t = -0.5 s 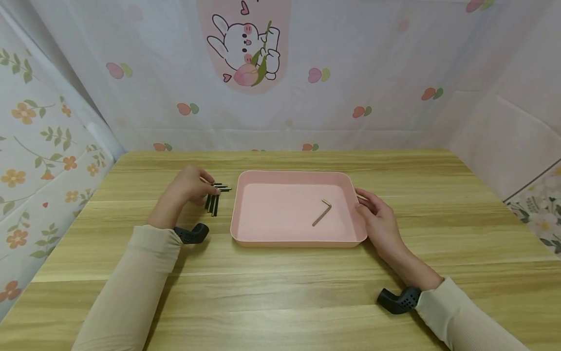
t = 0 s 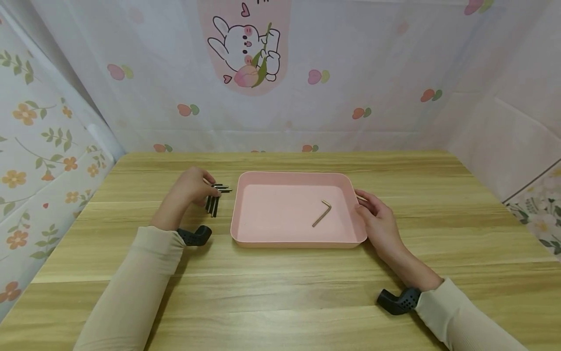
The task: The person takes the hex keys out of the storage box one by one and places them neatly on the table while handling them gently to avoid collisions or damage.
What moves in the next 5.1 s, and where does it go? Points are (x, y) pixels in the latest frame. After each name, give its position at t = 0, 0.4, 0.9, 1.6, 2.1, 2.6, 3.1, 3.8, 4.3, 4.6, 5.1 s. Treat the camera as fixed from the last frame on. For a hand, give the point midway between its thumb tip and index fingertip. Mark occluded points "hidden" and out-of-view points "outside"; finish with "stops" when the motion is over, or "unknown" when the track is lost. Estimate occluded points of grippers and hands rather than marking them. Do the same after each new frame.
silver hex key: (324, 214) (324, 214) (324, 214) (324, 214) (324, 214) (324, 214) (327, 215) (324, 211) (324, 210) (326, 209) (331, 204)
left hand: (220, 190) (220, 188) (230, 175) (276, 186) (298, 193) (319, 206) (325, 212) (323, 210) (324, 210) (323, 210) (332, 205)

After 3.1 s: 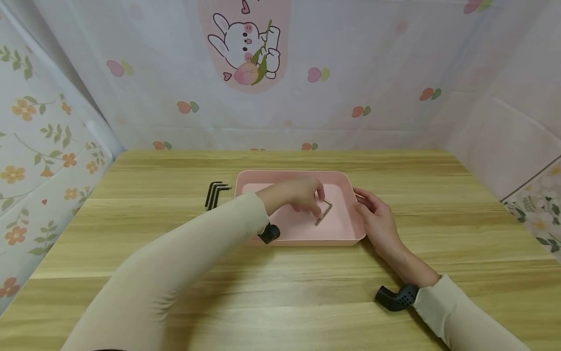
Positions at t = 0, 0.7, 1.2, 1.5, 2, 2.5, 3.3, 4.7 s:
silver hex key: (326, 213) (324, 209) (324, 208) (325, 207) (330, 201) (309, 193) (279, 186) (209, 169)
left hand: (324, 210) (322, 208) (323, 207) (322, 208) (332, 203) (317, 191) (289, 184) (214, 165)

